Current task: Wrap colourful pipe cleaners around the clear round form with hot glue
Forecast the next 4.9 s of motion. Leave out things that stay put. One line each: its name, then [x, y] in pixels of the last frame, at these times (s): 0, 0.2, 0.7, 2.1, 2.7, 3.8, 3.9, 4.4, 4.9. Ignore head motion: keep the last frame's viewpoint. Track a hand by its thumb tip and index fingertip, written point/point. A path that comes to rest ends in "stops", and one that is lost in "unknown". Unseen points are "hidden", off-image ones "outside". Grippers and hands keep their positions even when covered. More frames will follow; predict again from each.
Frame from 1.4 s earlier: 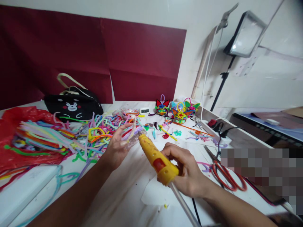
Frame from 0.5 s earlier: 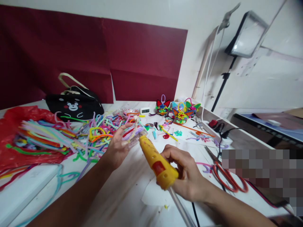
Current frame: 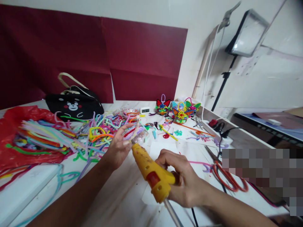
yellow hot glue gun: [152, 174] [155, 168] [157, 156] [160, 175] stops
clear round form wrapped with red and lilac pipe cleaners: [135, 135] [135, 134] [129, 132] [146, 146] [147, 148] [148, 148] [150, 144] [151, 143] [148, 145]
left hand: [133, 142]/[133, 125] [132, 141]/[132, 125] [127, 137]/[125, 121] [148, 159]/[142, 133] [148, 162]/[148, 139] [144, 158]/[145, 134] [144, 153]/[143, 135] [152, 155]/[147, 136] [151, 154]/[143, 135]
right hand: [155, 192]/[157, 178] [158, 185]/[160, 175] [159, 170]/[163, 161] [164, 144]/[163, 145] [160, 146]/[162, 148] [160, 151]/[157, 141] [161, 148]/[159, 140] [155, 151]/[161, 140] [154, 152]/[159, 144]

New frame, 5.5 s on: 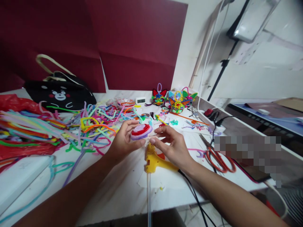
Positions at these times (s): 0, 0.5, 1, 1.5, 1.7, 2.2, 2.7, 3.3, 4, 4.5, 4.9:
yellow hot glue gun: [155, 162] [153, 159] [153, 155] [158, 141] [159, 143] [160, 147] [161, 146] [161, 145] [162, 143] [163, 142] [166, 138]
clear round form wrapped with red and lilac pipe cleaners: [142, 132] [127, 122] [120, 119] [124, 120] [125, 120] [125, 121] [124, 121] [124, 121] [126, 122] [124, 122] [123, 121]
left hand: [147, 141]/[138, 124] [132, 126]/[122, 116] [124, 121]/[115, 113] [126, 126]/[120, 113] [127, 128]/[121, 113] [125, 130]/[120, 112] [125, 131]/[119, 112] [125, 132]/[119, 111] [126, 134]/[122, 112] [124, 133]/[119, 112] [124, 133]/[119, 112]
right hand: [150, 139]/[155, 134] [156, 164]/[158, 155] [163, 163]/[158, 154] [157, 157]/[156, 142] [157, 163]/[155, 144] [157, 168]/[156, 150] [156, 168]/[155, 151] [158, 167]/[157, 151] [167, 166]/[158, 155] [166, 164]/[161, 151] [168, 163]/[161, 148]

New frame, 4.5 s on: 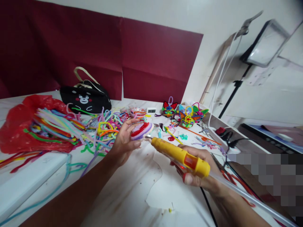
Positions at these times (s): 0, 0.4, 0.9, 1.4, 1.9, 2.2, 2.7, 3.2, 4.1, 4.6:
yellow hot glue gun: [180, 157] [183, 154] [184, 152] [180, 159] [185, 150] [184, 154] [180, 161] [178, 162] [186, 151] [185, 153]
right hand: [184, 181]/[176, 166] [186, 180]/[176, 163] [187, 176]/[177, 160] [184, 186]/[176, 168] [187, 174]/[179, 160] [186, 179]/[179, 164] [182, 188]/[177, 171] [180, 191]/[177, 171] [188, 177]/[181, 162] [186, 179]/[181, 164]

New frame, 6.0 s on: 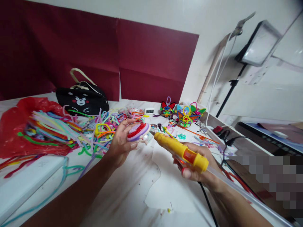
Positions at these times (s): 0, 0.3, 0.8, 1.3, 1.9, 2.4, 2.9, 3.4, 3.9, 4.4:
yellow hot glue gun: [181, 152] [178, 148] [165, 162] [173, 166] stops
clear round form wrapped with red and lilac pipe cleaners: [138, 132] [138, 131] [139, 132] [152, 143] [155, 146] [156, 150] [158, 151] [156, 150] stops
left hand: [138, 144]/[134, 122] [138, 142]/[133, 121] [144, 140]/[134, 124] [158, 154]/[148, 133] [160, 159]/[150, 135] [157, 163]/[152, 136] [156, 164]/[155, 136] [156, 161]/[154, 133] [157, 155]/[155, 140] [163, 158]/[157, 144]
right hand: [182, 175]/[178, 162] [173, 169]/[180, 157] [167, 168]/[165, 156] [167, 152]/[167, 155] [167, 150]/[169, 156] [165, 159]/[172, 145] [169, 160]/[168, 142] [166, 158]/[167, 143] [162, 157]/[169, 141] [161, 158]/[167, 142]

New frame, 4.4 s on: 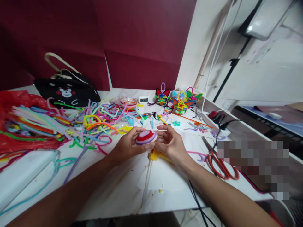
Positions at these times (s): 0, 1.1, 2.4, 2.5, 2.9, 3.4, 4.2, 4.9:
yellow hot glue gun: [158, 155] [158, 155] [157, 150] [157, 150] [155, 141] [161, 135] [159, 137] [163, 134]
clear round form wrapped with red and lilac pipe cleaners: [147, 137] [146, 139] [135, 126] [135, 126] [129, 122] [125, 120] [127, 121] [128, 122]
left hand: [152, 146]/[147, 133] [150, 147]/[146, 133] [138, 130]/[133, 122] [138, 129]/[133, 121] [135, 126]/[127, 117] [132, 125]/[121, 115] [133, 127]/[123, 114] [133, 128]/[124, 114]
right hand: [149, 147]/[158, 130] [149, 147]/[157, 130] [166, 159]/[161, 146] [166, 159]/[159, 144] [164, 150]/[159, 138] [162, 147]/[160, 146] [158, 150]/[155, 150] [161, 148]/[156, 145]

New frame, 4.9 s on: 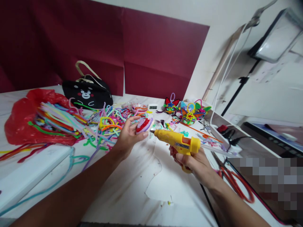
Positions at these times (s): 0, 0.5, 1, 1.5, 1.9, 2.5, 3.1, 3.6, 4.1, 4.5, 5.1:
right hand: [175, 155]/[169, 152] [175, 154]/[173, 158] [175, 155]/[174, 160] [173, 157]/[174, 162] [177, 152]/[176, 157] [174, 156]/[175, 162] [177, 152]/[179, 159] [176, 154]/[178, 159] [173, 156]/[173, 161] [177, 151]/[178, 157] [175, 156]/[176, 161]

